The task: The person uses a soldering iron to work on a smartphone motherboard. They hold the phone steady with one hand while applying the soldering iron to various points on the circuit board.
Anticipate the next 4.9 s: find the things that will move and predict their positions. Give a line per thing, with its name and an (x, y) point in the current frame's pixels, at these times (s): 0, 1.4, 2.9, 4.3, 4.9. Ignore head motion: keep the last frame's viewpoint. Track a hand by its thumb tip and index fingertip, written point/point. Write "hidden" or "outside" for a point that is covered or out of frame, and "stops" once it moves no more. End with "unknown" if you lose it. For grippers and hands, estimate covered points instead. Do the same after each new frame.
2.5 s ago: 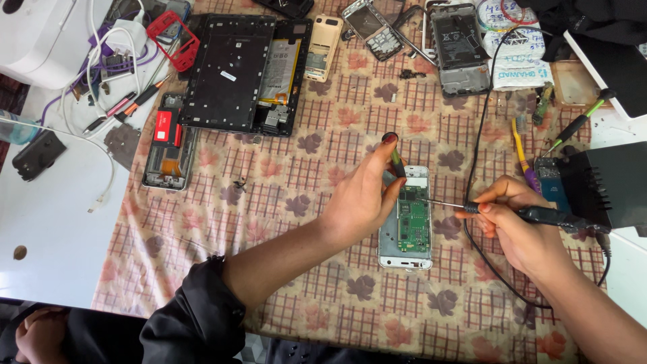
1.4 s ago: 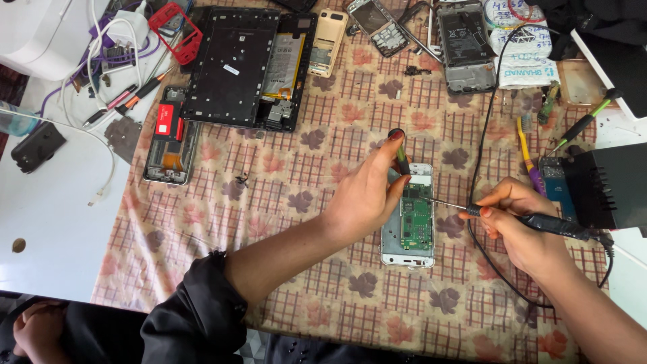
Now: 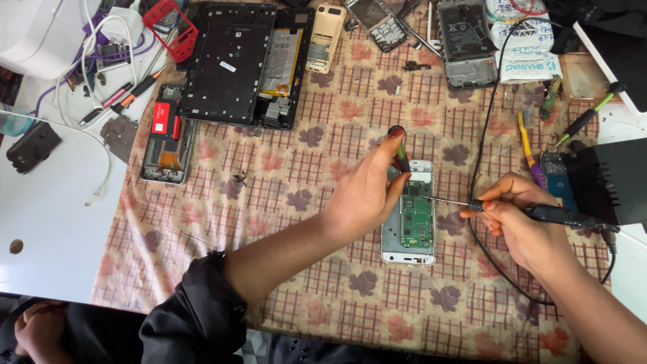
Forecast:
black soldering iron: (518, 211) (507, 223) stops
right hand: (491, 205)/(486, 203) (469, 218)/(466, 212) (472, 218)/(470, 211) (475, 216)/(474, 210) (479, 216)/(478, 209)

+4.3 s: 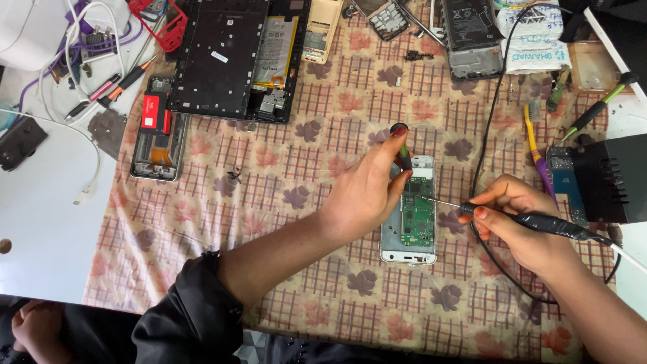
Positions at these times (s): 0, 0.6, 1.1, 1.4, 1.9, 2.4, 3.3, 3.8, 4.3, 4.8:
black soldering iron: (514, 218) (514, 219) (543, 206) (547, 220) (522, 246) (513, 244) (497, 259) (514, 249) (514, 250) (502, 258)
right hand: (478, 213)/(476, 207) (482, 213)/(481, 206) (509, 200)/(505, 183) (504, 218)/(493, 209) (481, 233)/(484, 218) (474, 232)/(478, 219) (466, 234)/(476, 229) (479, 227)/(489, 221) (477, 228)/(485, 221) (470, 235)/(481, 230)

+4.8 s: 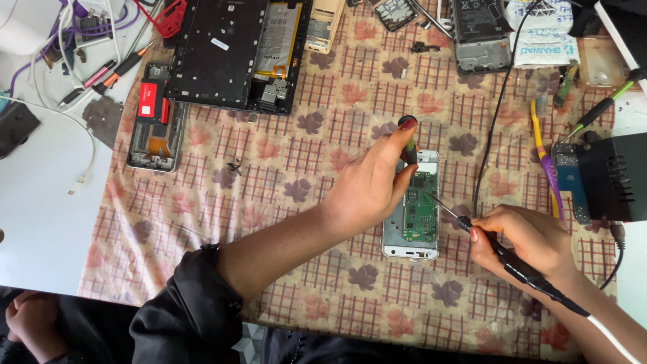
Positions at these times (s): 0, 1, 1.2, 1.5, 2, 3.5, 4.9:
black soldering iron: (505, 255) (528, 240) (524, 242) (525, 240) (528, 240) (527, 239) (532, 235)
right hand: (473, 231)/(485, 226) (487, 214)/(494, 214) (484, 217)/(493, 217) (487, 216)/(494, 215) (488, 215)/(495, 215) (487, 214)/(496, 214) (495, 212)/(504, 213)

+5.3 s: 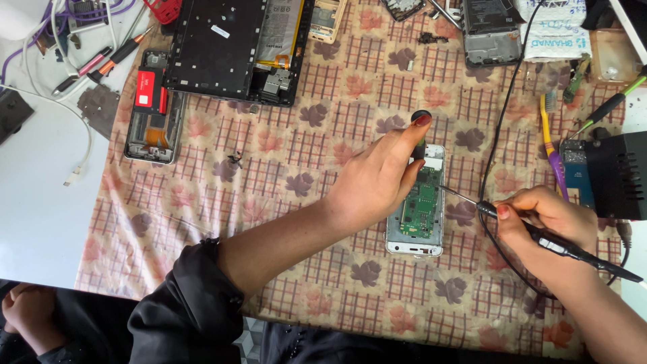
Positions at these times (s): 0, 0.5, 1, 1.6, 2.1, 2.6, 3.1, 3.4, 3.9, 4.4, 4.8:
black soldering iron: (538, 235) (541, 222) (509, 258) (539, 227) (538, 229) (516, 254) (495, 264) (511, 250) (503, 252) (475, 266) (475, 265)
right hand: (498, 209)/(507, 211) (505, 203)/(510, 208) (478, 228)/(491, 225) (501, 204)/(509, 207) (498, 207)/(506, 207) (475, 219)/(487, 221) (471, 229)/(482, 228) (479, 215)/(493, 215) (474, 216)/(487, 216) (454, 235)/(469, 233) (456, 233)/(471, 230)

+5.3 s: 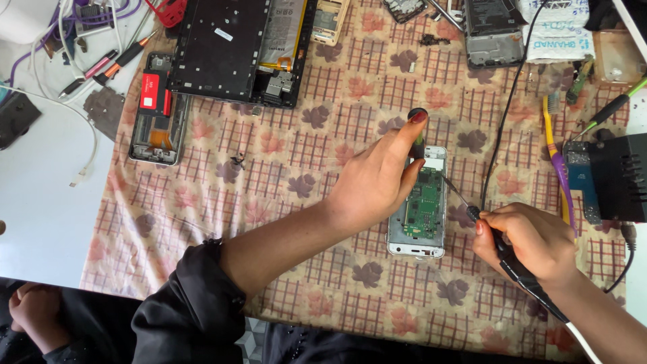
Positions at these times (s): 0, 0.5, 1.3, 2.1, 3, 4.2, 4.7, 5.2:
black soldering iron: (503, 253) (502, 254) (502, 255) (501, 256) (504, 256) (535, 237) (540, 234) (511, 254)
right hand: (477, 220)/(491, 220) (478, 219)/(489, 219) (477, 220)/(488, 220) (476, 222)/(488, 222) (479, 220)/(491, 222) (501, 204)/(511, 205) (503, 208)/(514, 212) (478, 229)/(491, 245)

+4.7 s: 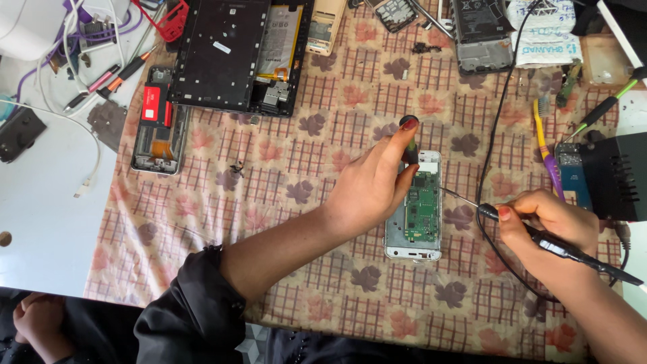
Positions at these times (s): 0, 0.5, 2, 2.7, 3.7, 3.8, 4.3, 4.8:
black soldering iron: (536, 237) (509, 258) (486, 272) (487, 273) (558, 206) (556, 207) (540, 208) (536, 210)
right hand: (499, 211)/(510, 215) (476, 233)/(489, 249) (464, 241)/(478, 243) (465, 241)/(478, 245) (509, 206)/(504, 193) (510, 208)/(504, 199) (495, 210)/(492, 198) (494, 208)/(491, 197)

